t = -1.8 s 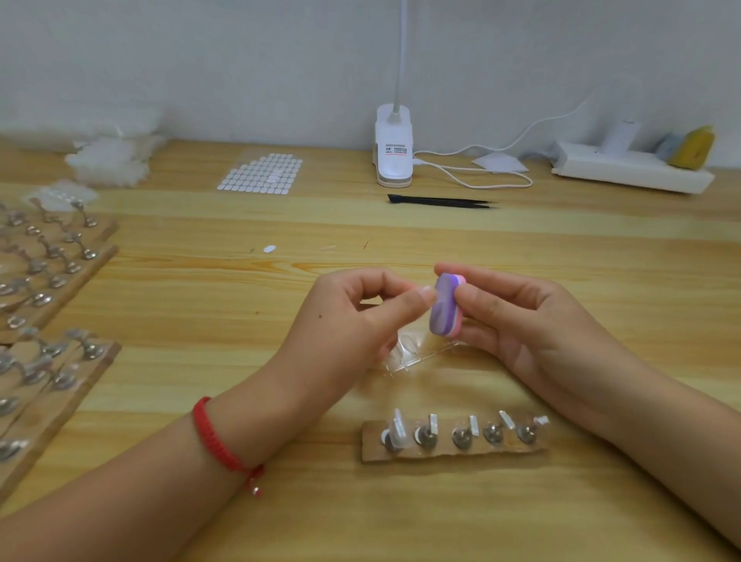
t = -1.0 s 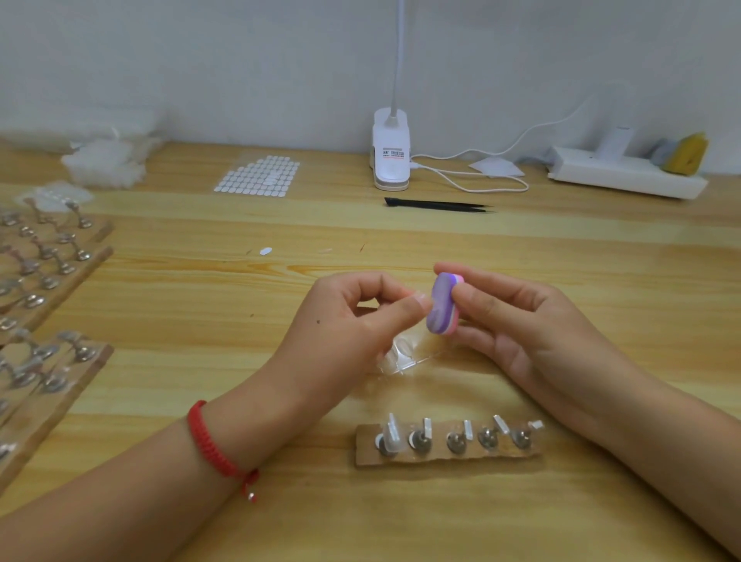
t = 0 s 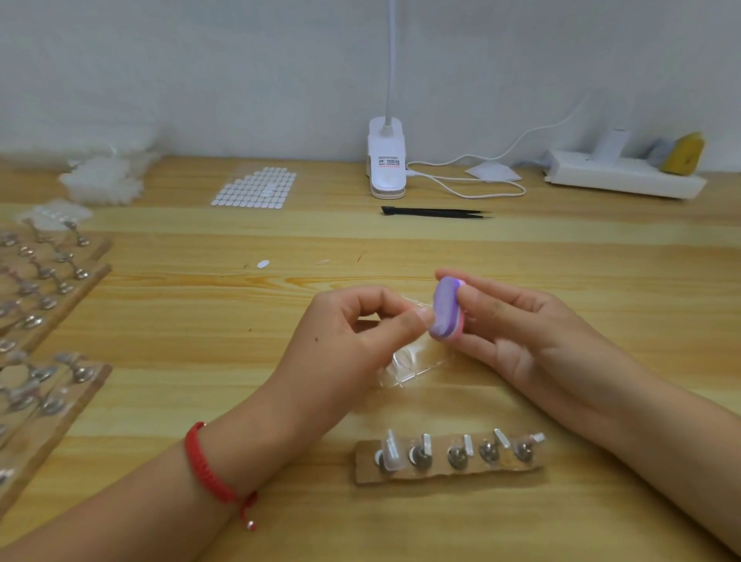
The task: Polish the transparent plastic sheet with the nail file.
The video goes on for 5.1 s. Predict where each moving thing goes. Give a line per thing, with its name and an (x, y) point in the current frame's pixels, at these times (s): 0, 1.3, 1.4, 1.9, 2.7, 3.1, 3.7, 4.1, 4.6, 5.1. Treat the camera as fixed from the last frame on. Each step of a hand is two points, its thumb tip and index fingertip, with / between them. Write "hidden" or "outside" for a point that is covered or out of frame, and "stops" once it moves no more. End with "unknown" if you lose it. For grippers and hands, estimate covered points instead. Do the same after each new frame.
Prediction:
purple and pink nail buffer: (447, 308) (443, 317) (438, 329) (446, 327) (446, 303) (431, 317) (444, 300) (424, 322) (443, 297) (439, 320)
clear plastic nail tip: (435, 315) (437, 320) (426, 307) (438, 321) (434, 309) (424, 299) (425, 303) (422, 299) (417, 298) (427, 312)
left hand: (431, 306)/(420, 332) (433, 313)/(419, 338) (426, 303)/(409, 334) (448, 321)/(422, 344) (435, 303)/(420, 328) (425, 293)/(415, 323) (425, 295)/(412, 325) (421, 294)/(409, 323) (415, 291)/(403, 319) (429, 309)/(414, 337)
right hand: (465, 297)/(428, 276) (461, 305)/(424, 285) (456, 309)/(417, 290) (452, 303)/(411, 289) (466, 292)/(434, 276) (461, 303)/(427, 285) (472, 296)/(439, 279) (462, 316)/(439, 288) (477, 300)/(450, 274) (451, 313)/(436, 286)

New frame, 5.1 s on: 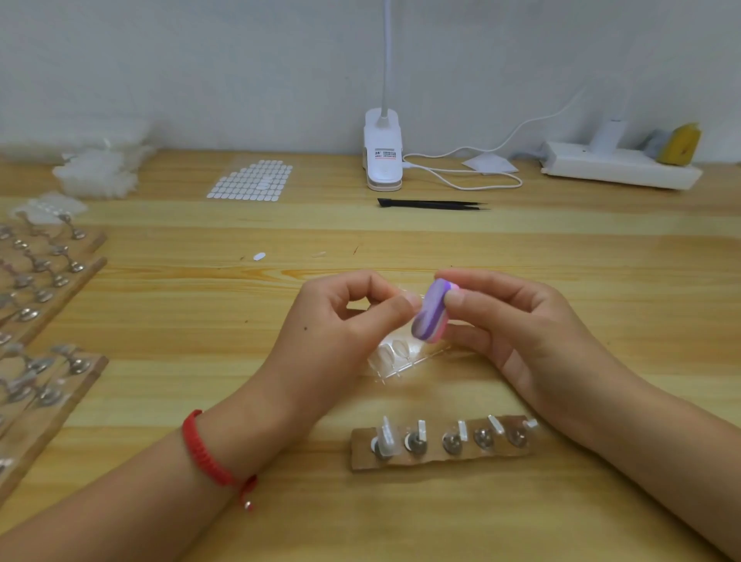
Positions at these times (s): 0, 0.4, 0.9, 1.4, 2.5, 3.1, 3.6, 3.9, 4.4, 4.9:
purple and pink nail buffer: (434, 309) (442, 306) (445, 310) (455, 316) (445, 292) (436, 312) (431, 314) (433, 307) (435, 306) (442, 293)
clear plastic nail tip: (423, 301) (431, 305) (434, 306) (435, 301) (436, 305) (416, 281) (417, 283) (421, 290) (425, 292) (428, 297)
left hand: (424, 299)/(409, 326) (432, 301)/(428, 318) (449, 303)/(441, 320) (458, 307)/(436, 320) (437, 301)/(432, 318) (422, 287)/(413, 310) (425, 287)/(415, 313) (426, 288)/(415, 316) (430, 287)/(418, 315) (439, 295)/(425, 316)
right hand: (446, 302)/(431, 275) (458, 295)/(430, 274) (459, 292)/(425, 274) (455, 294)/(427, 283) (467, 282)/(431, 264) (457, 297)/(426, 274) (452, 298)/(424, 278) (453, 294)/(426, 274) (455, 290)/(429, 273) (447, 287)/(441, 274)

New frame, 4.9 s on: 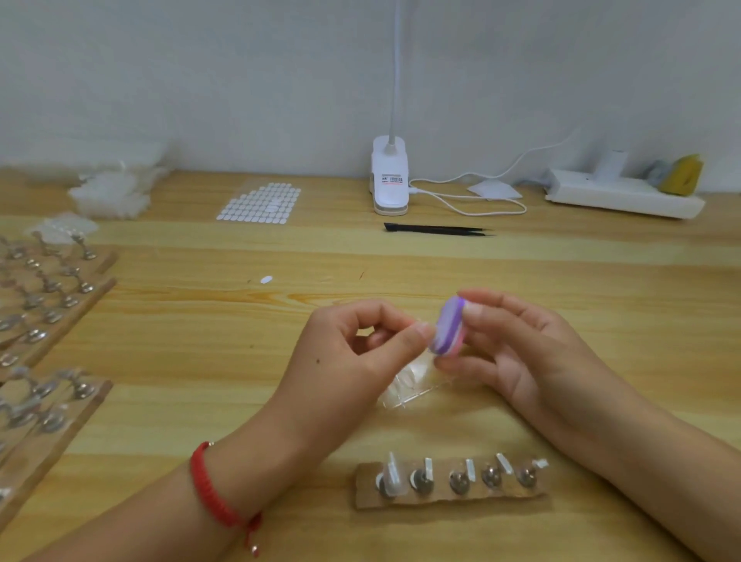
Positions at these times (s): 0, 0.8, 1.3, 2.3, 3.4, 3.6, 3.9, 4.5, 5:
purple and pink nail buffer: (449, 326) (438, 345) (437, 352) (453, 353) (438, 333) (438, 333) (437, 331) (443, 337) (447, 330)
clear plastic nail tip: (435, 330) (426, 323) (424, 318) (433, 328) (424, 317) (417, 308) (424, 317) (430, 334) (436, 336)
left hand: (447, 329)/(432, 348) (421, 324)/(411, 350) (433, 315)/(423, 340) (436, 331)/(432, 351) (428, 314)/(424, 334) (416, 305)/(420, 323) (426, 311)/(421, 326) (441, 329)/(427, 352) (436, 333)/(426, 356)
right hand: (455, 320)/(449, 306) (454, 334)/(439, 309) (448, 334)/(431, 311) (443, 344)/(427, 316) (460, 328)/(434, 296) (454, 328)/(430, 295) (462, 321)/(434, 293) (456, 335)/(439, 308) (466, 326)/(439, 305)

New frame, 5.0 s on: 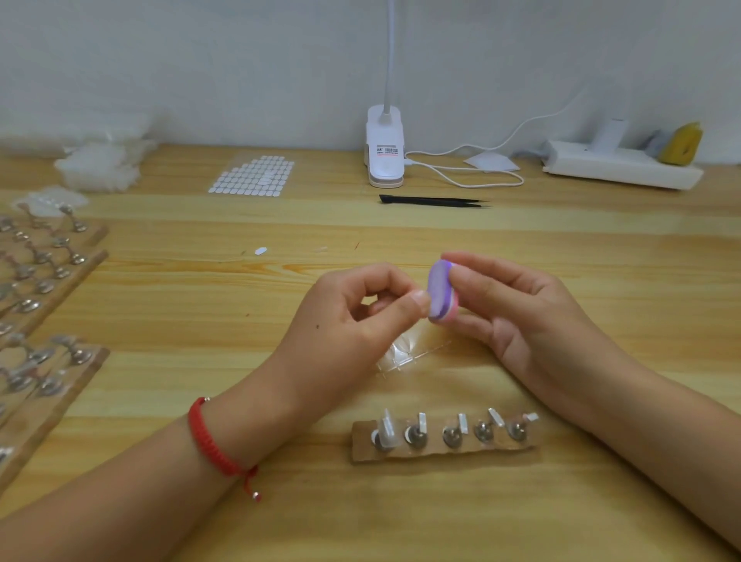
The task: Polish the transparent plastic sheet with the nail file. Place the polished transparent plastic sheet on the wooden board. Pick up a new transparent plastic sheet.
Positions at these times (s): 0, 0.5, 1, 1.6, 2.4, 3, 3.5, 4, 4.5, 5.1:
purple and pink nail buffer: (441, 291) (450, 274) (489, 284) (490, 299) (492, 318) (490, 317) (490, 318) (472, 330) (489, 319) (517, 313)
clear plastic nail tip: (430, 298) (433, 299) (428, 274) (441, 282) (423, 414) (421, 422) stops
clear plastic strip of nail tips: (403, 357) (403, 357) (403, 357) (403, 357) (403, 357) (403, 357) (403, 357) (403, 357) (425, 344) (444, 289)
left hand: (430, 295)/(421, 317) (441, 306)/(433, 329) (422, 269)/(439, 274) (445, 310)/(441, 273) (439, 450)/(432, 403) (435, 455)/(433, 407) (435, 453)/(433, 412) (421, 422)/(396, 278) (427, 302)/(410, 251) (448, 304)/(442, 305)
right hand: (459, 286)/(433, 268) (466, 269)/(443, 251) (425, 284)/(435, 278) (450, 285)/(439, 305) (460, 277)/(433, 291) (457, 284)/(431, 298) (451, 289)/(435, 297) (421, 371)/(418, 344) (424, 333)/(432, 331) (446, 295)/(445, 301)

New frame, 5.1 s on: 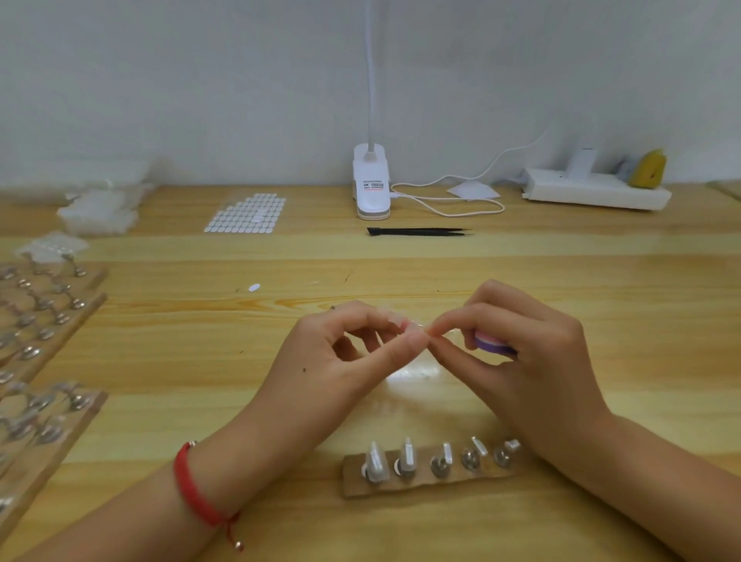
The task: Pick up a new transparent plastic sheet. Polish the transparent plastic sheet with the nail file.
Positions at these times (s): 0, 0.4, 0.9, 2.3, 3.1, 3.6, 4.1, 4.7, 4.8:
purple and pink nail buffer: (494, 343) (500, 328) (487, 324) (467, 356) (417, 338) (414, 337) (413, 334) stops
clear plastic nail tip: (411, 327) (409, 327) (399, 321) (394, 305) (406, 321) (403, 318) (407, 320) (404, 320) (397, 312)
clear plastic strip of nail tips: (420, 327) (419, 333) (416, 326) (394, 366) (407, 382) stops
left hand: (427, 338)/(425, 337) (419, 334)/(420, 339) (406, 324)/(404, 321) (405, 313)/(390, 324) (413, 310)/(405, 331) (400, 319)/(401, 333) (403, 316)/(404, 332) (404, 318)/(401, 334) (395, 311)/(393, 330)
right hand: (427, 328)/(428, 332) (434, 334)/(443, 284) (433, 324)/(431, 332) (400, 377)/(403, 371) (428, 334)/(394, 301) (425, 333)/(393, 300) (419, 337)/(396, 305) (425, 323)/(398, 295) (423, 325)/(393, 296)

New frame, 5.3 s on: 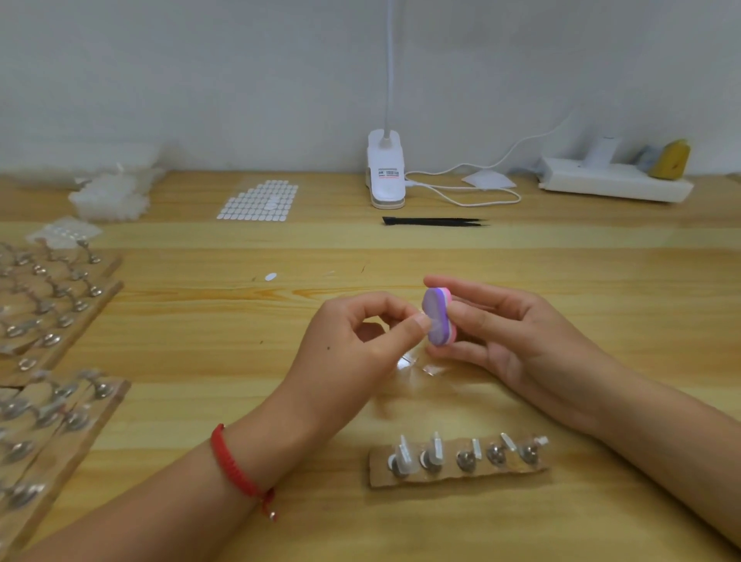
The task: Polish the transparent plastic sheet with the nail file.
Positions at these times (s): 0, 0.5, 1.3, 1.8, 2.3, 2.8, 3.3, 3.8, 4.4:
purple and pink nail buffer: (439, 316) (435, 325) (446, 328) (455, 328) (452, 330) (457, 301) (442, 314) (452, 300) (430, 343)
clear plastic nail tip: (432, 321) (425, 311) (431, 318) (447, 328) (449, 336) (440, 313) (424, 302) (429, 312) (422, 313)
left hand: (428, 312)/(427, 333) (424, 306)/(424, 328) (429, 315)/(428, 334) (449, 327)/(445, 340) (456, 337)/(454, 352) (451, 319)/(438, 331) (425, 304)/(426, 318) (429, 312)/(424, 333) (435, 318)/(414, 333)
right hand: (450, 311)/(420, 285) (450, 320)/(417, 290) (450, 317)/(421, 296) (452, 310)/(422, 300) (457, 313)/(423, 303) (477, 286)/(455, 279) (466, 315)/(453, 298) (477, 301)/(452, 283) (454, 330)/(436, 309)

